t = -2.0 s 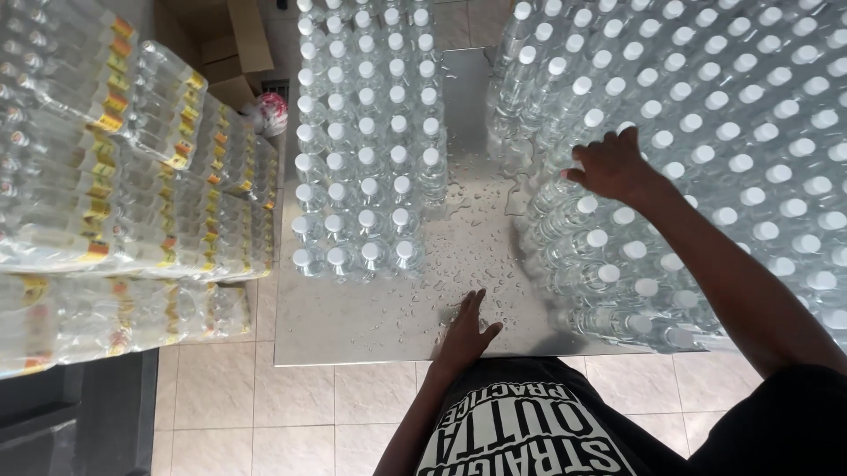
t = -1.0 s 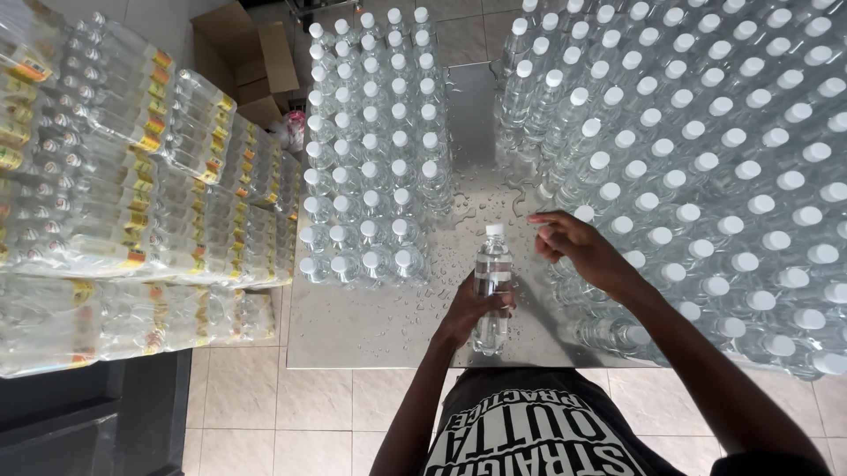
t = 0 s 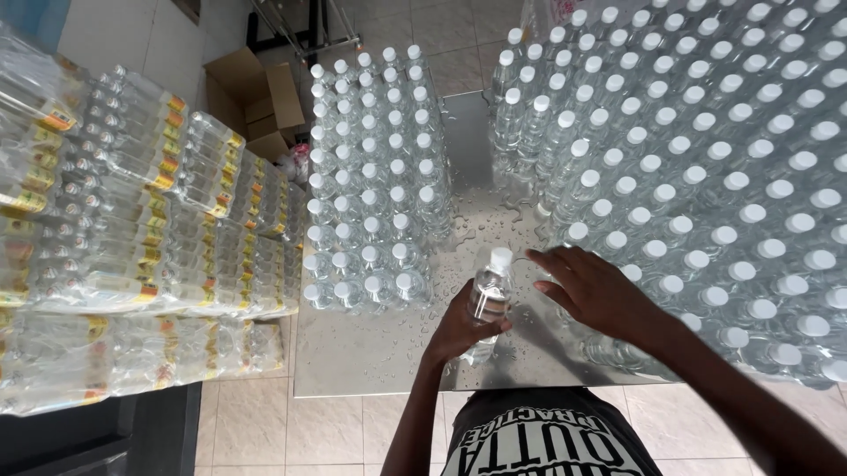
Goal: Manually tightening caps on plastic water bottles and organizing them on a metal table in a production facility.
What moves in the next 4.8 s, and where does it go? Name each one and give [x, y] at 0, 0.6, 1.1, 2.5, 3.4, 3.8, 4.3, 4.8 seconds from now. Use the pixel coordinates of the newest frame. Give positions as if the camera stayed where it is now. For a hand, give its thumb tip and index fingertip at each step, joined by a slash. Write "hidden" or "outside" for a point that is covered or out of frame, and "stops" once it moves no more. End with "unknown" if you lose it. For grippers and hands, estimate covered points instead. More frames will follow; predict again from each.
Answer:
clear water bottle with white cap: [488, 301] [486, 346] [496, 310] [486, 385] [482, 292] [461, 268] [433, 236] [433, 237]
left hand: [508, 325]/[497, 288] [490, 373]/[506, 330] [506, 346]/[499, 293] [478, 406]/[516, 387] [484, 316]/[487, 271] [485, 293]/[441, 256] [484, 366]/[463, 329] [484, 354]/[472, 322]
right hand: [539, 284]/[527, 256] [530, 327]/[545, 306] [545, 299]/[525, 259] [530, 381]/[527, 343] [514, 259]/[533, 280] [458, 244]/[463, 235] [431, 223]/[429, 211] [536, 210]/[542, 201]

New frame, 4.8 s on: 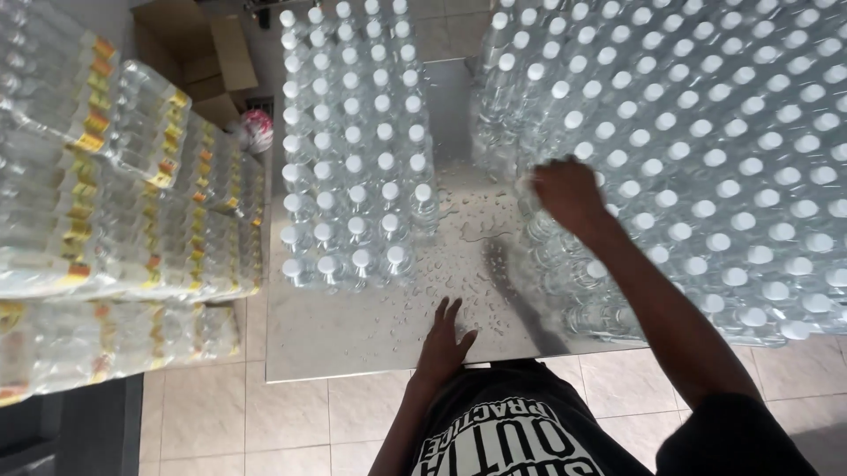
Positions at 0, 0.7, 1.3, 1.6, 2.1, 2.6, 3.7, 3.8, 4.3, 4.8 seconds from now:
clear water bottle with white cap: [543, 216] [525, 257] [478, 270] [486, 269] [515, 309] [511, 306] [498, 327] [499, 341] [502, 334] [474, 317]
left hand: [475, 332]/[461, 300] [537, 293]/[502, 234] [497, 276]/[487, 272] [506, 279]/[492, 268] [516, 349]/[522, 300] [511, 345]/[510, 290] [482, 371]/[508, 327] [478, 378]/[511, 347] [485, 367]/[516, 347] [473, 351]/[460, 304]
right hand: [530, 186]/[534, 178] [539, 236]/[537, 221] [609, 236]/[600, 230] [589, 249]/[578, 236] [562, 284]/[541, 261] [558, 281]/[548, 260] [548, 310]/[563, 296] [553, 341]/[554, 303] [549, 281]/[565, 294] [493, 274]/[527, 290]

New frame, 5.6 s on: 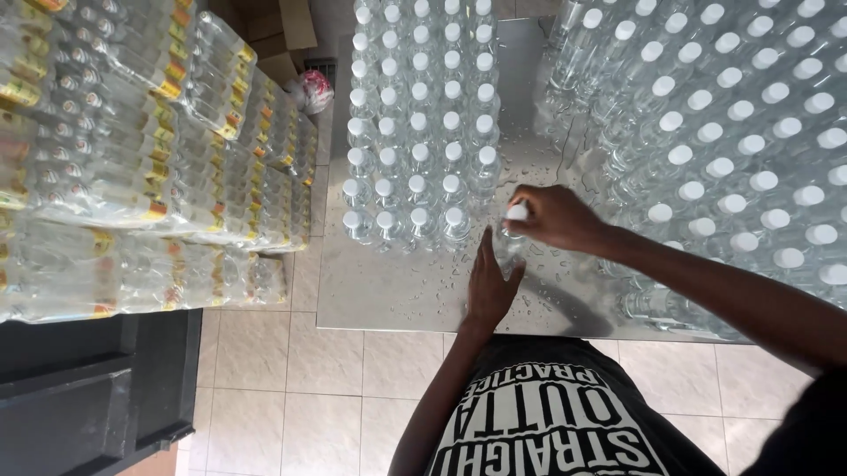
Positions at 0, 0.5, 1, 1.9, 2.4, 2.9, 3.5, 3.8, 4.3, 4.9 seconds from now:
clear water bottle with white cap: [510, 238] [487, 211] stops
clear water bottle with white cap: hidden hidden [638, 230] [547, 242] [540, 250] [550, 252] [574, 282] [569, 283] [554, 296] [534, 336]
left hand: [526, 265]/[491, 227] [507, 230]/[503, 211] [516, 237]/[515, 221] [563, 273]/[550, 247] [553, 265]/[546, 259] [564, 273]/[554, 261] [564, 325]/[570, 272] [560, 327]/[568, 274] [540, 339]/[554, 293] [492, 368]/[535, 376]
right hand: [510, 223]/[513, 207] [492, 208]/[489, 180] [642, 210]/[655, 195] [602, 187]/[600, 173] [653, 227]/[648, 220] [621, 232]/[617, 224] [615, 266]/[634, 260] [613, 272]/[625, 262] [601, 273]/[617, 285] [583, 368]/[583, 317]

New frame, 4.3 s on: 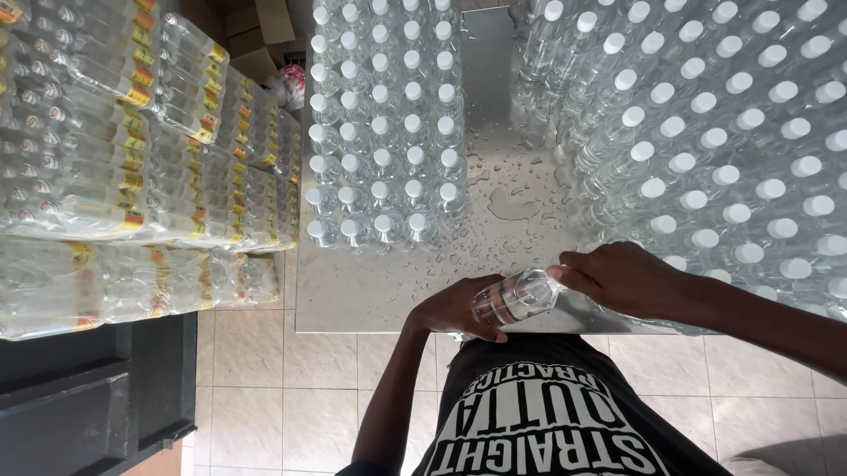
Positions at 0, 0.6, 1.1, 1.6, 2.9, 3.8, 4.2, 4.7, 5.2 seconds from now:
clear water bottle with white cap: [511, 300] [482, 345] [485, 321] [492, 293] [461, 236] stops
clear water bottle with white cap: hidden hidden hidden hidden hidden [592, 276] [550, 262] [558, 260] [576, 292]
left hand: [502, 341]/[517, 294] [452, 373]/[496, 378] [481, 352]/[496, 330] [470, 315]/[477, 277] [456, 261]/[455, 250] [590, 316]/[575, 245] [573, 260]/[558, 254] [580, 257]/[567, 252] [591, 327]/[588, 280]
right hand: [559, 274]/[578, 284] [528, 376]/[531, 324] [525, 264]/[553, 288] [521, 262]/[544, 292] [471, 252]/[478, 222] [584, 271]/[600, 256] [675, 239]/[673, 193] [735, 261]/[718, 229] [628, 260]/[604, 235]

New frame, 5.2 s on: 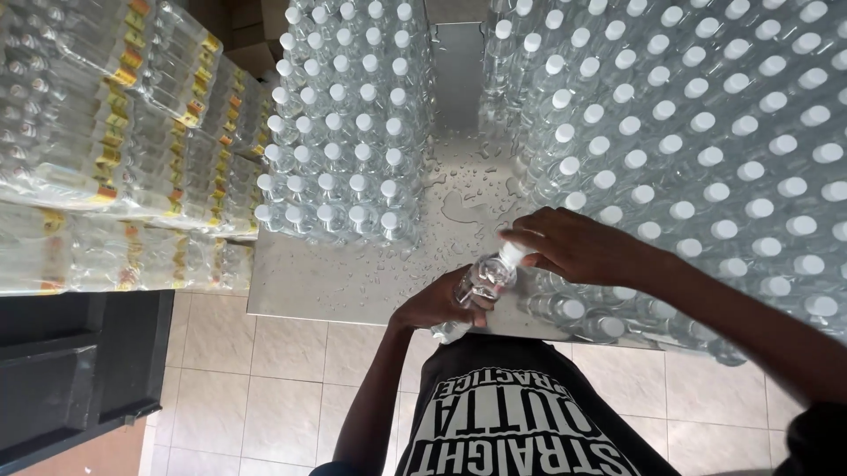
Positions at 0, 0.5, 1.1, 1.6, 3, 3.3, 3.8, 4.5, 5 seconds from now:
clear water bottle with white cap: [479, 290] [455, 308] [435, 323] [428, 354] [389, 270] [397, 259] stops
clear water bottle with white cap: hidden hidden hidden hidden [546, 305] [546, 305] [546, 305] [514, 309] [468, 273]
left hand: [489, 323]/[496, 281] [447, 342]/[457, 292] [431, 357]/[451, 323] [417, 372]/[457, 378] [420, 270]/[382, 250] [429, 259]/[387, 244] [424, 257]/[388, 244] [507, 343]/[507, 295] [490, 281]/[475, 264]
right hand: [523, 263]/[509, 239] [493, 300]/[509, 301] [482, 314]/[503, 294] [471, 352]/[483, 315] [471, 252]/[498, 270] [528, 261]/[557, 286] [561, 255]/[580, 277] [528, 308]/[546, 303] [512, 246]/[528, 223]

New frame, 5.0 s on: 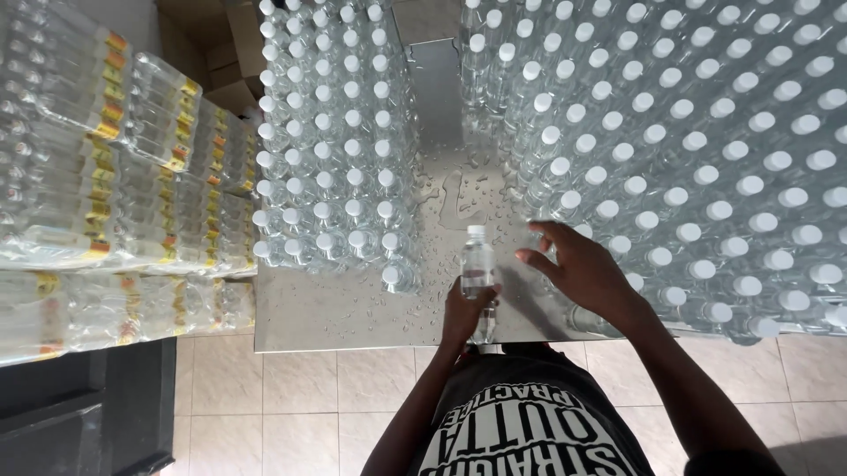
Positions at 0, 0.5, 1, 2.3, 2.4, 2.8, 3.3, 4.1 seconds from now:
clear water bottle with white cap: [478, 284] [463, 276] [485, 284] [488, 340] [485, 348] [476, 369] [467, 403] [461, 358]
left hand: [501, 290]/[483, 274] [485, 272]/[473, 269] [504, 311]/[494, 280] [483, 380]/[500, 321] [470, 391]/[503, 337] [455, 405]/[496, 356] [444, 423]/[508, 421] [454, 384]/[443, 339]
right hand: [521, 252]/[533, 228] [567, 269]/[568, 262] [520, 248]/[513, 223] [536, 311]/[548, 306] [541, 342]/[530, 306] [529, 372]/[541, 339] [516, 392]/[516, 359] [498, 327]/[510, 339]

